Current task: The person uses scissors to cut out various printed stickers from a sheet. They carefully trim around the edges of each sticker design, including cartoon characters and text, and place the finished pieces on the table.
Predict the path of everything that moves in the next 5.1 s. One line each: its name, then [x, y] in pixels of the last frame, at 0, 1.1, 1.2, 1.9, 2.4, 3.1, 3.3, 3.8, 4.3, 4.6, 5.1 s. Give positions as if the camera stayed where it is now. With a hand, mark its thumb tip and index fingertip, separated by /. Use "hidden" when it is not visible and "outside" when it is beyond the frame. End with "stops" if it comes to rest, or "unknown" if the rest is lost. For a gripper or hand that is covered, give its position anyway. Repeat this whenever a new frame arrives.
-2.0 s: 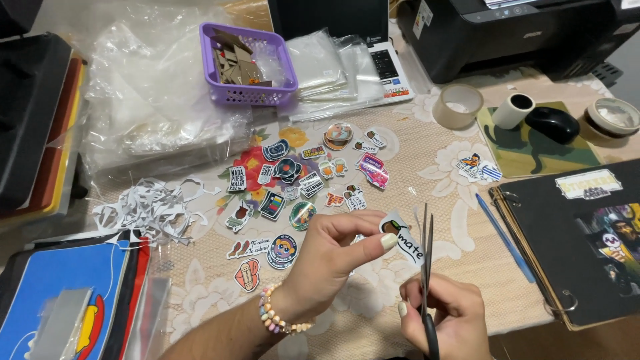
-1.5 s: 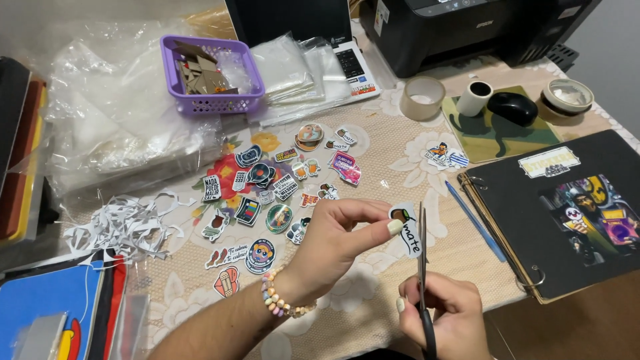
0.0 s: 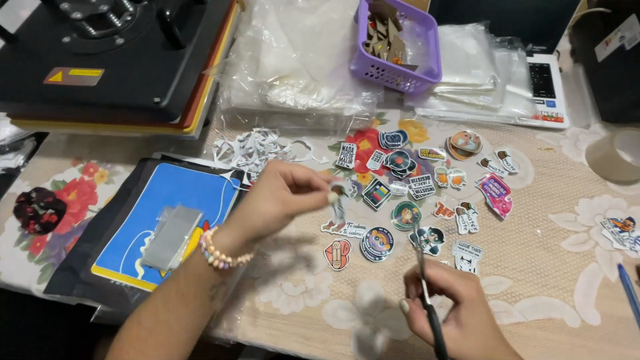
black-handled scissors: [425, 290] [416, 278] [415, 278] [412, 278] [409, 278] [406, 269] [405, 268] [406, 264] [409, 264] [409, 266] [408, 273]
white 'mate' sticker with a gourd: [338, 203] [407, 240] [407, 240] [400, 246] [397, 250] [394, 251] [394, 252] [397, 255] [403, 258] [401, 260] [387, 257]
left hand: [336, 202]/[340, 197] [400, 234]/[402, 236] [399, 235]/[402, 235] [395, 241]/[398, 241] [397, 246]/[394, 239] [386, 236]/[386, 238] [384, 238]/[382, 242] [382, 241]/[382, 241] [383, 253]/[382, 247] [383, 249]/[383, 245] [381, 239]/[381, 237]
right hand: [404, 301]/[411, 301] [392, 293]/[407, 295] [391, 292]/[407, 295] [392, 295]/[406, 301] [392, 295]/[405, 301] [387, 292]/[397, 297] [385, 290]/[398, 296] [384, 290]/[397, 295] [386, 293]/[398, 298] [386, 293]/[402, 303] [393, 300]/[399, 306]

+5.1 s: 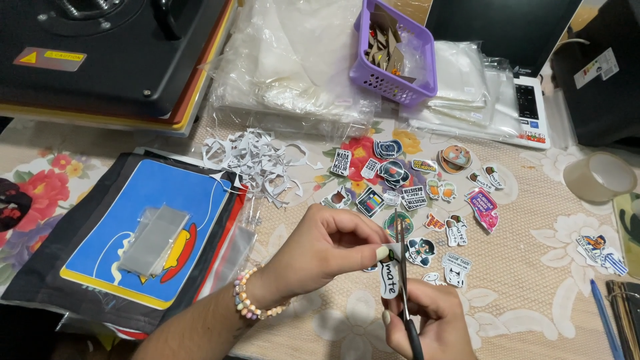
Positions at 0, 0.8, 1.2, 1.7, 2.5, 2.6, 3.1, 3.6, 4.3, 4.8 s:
black-handled scissors: [404, 286] [400, 283] [400, 279] [401, 284] [302, 207] [295, 201] [297, 183] [433, 227] [557, 219] [543, 216]
white 'mate' sticker with a gourd: [389, 272] [379, 269] [382, 269] [377, 260] [273, 183] [265, 176] [262, 166] [367, 242] [427, 190] [462, 232]
left hand: [384, 253]/[383, 252] [379, 260]/[383, 254] [383, 259]/[387, 252] [381, 251]/[385, 242] [278, 172]/[279, 171] [271, 166]/[273, 166] [267, 158]/[269, 155] [366, 242]/[368, 235] [425, 186]/[428, 183] [456, 224]/[472, 214]
right hand: [388, 314]/[394, 320] [381, 311]/[390, 315] [382, 304]/[392, 312] [385, 312]/[390, 316] [290, 235]/[298, 235] [285, 227]/[291, 228] [283, 208]/[290, 206] [400, 240]/[413, 237] [515, 224]/[528, 228] [513, 214]/[522, 217]

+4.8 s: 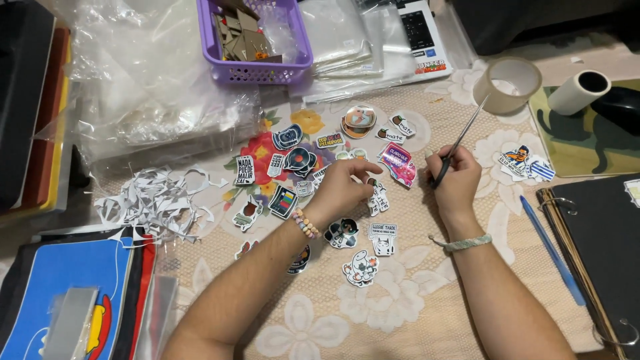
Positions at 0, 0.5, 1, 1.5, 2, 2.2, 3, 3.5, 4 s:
black-handled scissors: [455, 146] [454, 151] [458, 153] [456, 152] [452, 151] [449, 156] [329, 269] [319, 254] [302, 300]
white 'mate' sticker with a gourd: [402, 125] [402, 125] [401, 134] [397, 134] [348, 149] [269, 256] [300, 303] [284, 284] [271, 293]
white 'mate' sticker with a gourd: [391, 136] [391, 136] [391, 136] [395, 143] [348, 156] [269, 264] [309, 317] stops
left hand: [368, 189]/[381, 172] [391, 129]/[403, 120] [384, 141]/[399, 130] [379, 143]/[394, 130] [338, 158]/[351, 158] [261, 252]/[279, 248] [296, 310]/[270, 324] [274, 293]/[277, 279] [266, 291]/[266, 288]
right hand: [427, 155]/[438, 154] [431, 153]/[439, 153] [433, 157]/[442, 157] [433, 155]/[441, 157] [432, 153]/[440, 156] [430, 153]/[440, 154] [309, 310]/[326, 297] [290, 291]/[311, 285] [280, 325]/[299, 320]

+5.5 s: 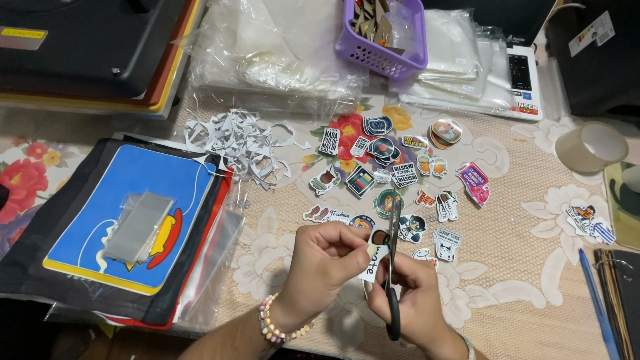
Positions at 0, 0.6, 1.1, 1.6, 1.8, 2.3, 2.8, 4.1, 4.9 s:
black-handled scissors: [391, 265] [395, 271] [379, 267] [329, 218] [317, 210] [305, 196] [310, 194] [317, 196] [316, 197]
white 'mate' sticker with a gourd: [375, 254] [372, 253] [356, 238] [296, 203] [283, 194] [272, 178] [279, 180] [290, 167] [297, 176]
left hand: [370, 252]/[368, 249] [368, 251]/[369, 245] [346, 236]/[348, 231] [306, 206]/[306, 210] [292, 199]/[291, 201] [281, 181]/[268, 193] [286, 183]/[259, 200] [286, 172]/[285, 172] [296, 180]/[297, 181]
right hand: [371, 285]/[381, 289] [373, 288]/[387, 299] [364, 292]/[373, 297] [314, 245]/[326, 251] [303, 237]/[310, 242] [295, 224]/[305, 224] [297, 219]/[307, 223] [308, 225]/[318, 226] [304, 228]/[318, 228]

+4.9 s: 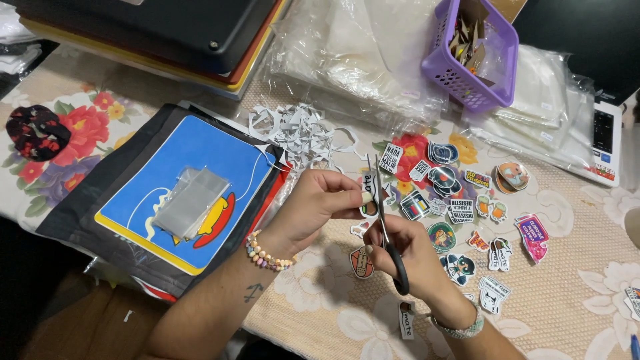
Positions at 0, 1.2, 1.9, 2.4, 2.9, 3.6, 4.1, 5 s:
black-handled scissors: [382, 220] [386, 223] [389, 227] [390, 226] [393, 223] [400, 226] [403, 231] [407, 231]
white 'mate' sticker with a gourd: [369, 194] [372, 198] [376, 212] [379, 219] [385, 221] [386, 221] [374, 206] [382, 198]
left hand: [367, 198]/[368, 199] [369, 203]/[372, 205] [372, 199]/[375, 201] [376, 204]/[373, 209] [383, 205]/[382, 207] [384, 204]/[385, 207] [386, 190]/[386, 192] [385, 205]/[379, 208]
right hand: [363, 248]/[378, 252] [367, 248]/[379, 257] [372, 250]/[380, 258] [373, 253]/[383, 257] [381, 251]/[377, 251] [387, 254]/[388, 257] [388, 257]/[395, 264] [385, 253]/[395, 262]

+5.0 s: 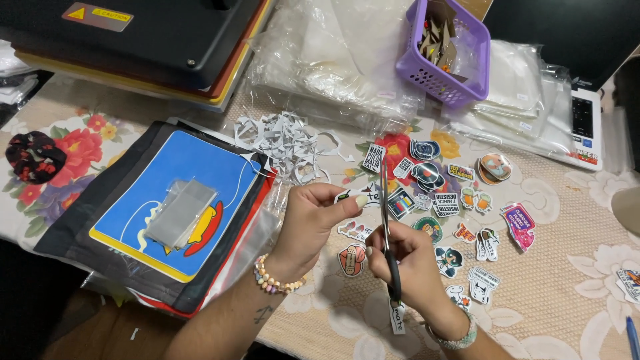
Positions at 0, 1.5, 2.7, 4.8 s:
black-handled scissors: [386, 227] [377, 219] [409, 205] [588, 245]
white 'mate' sticker with a gourd: [358, 196] [355, 186] [344, 177] [481, 242]
left hand: [362, 203]/[356, 205] [354, 191]/[352, 195] [345, 180]/[344, 174] unknown
right hand: [366, 250]/[376, 258] [364, 244]/[369, 247] [406, 230]/[385, 198] [559, 241]/[568, 246]

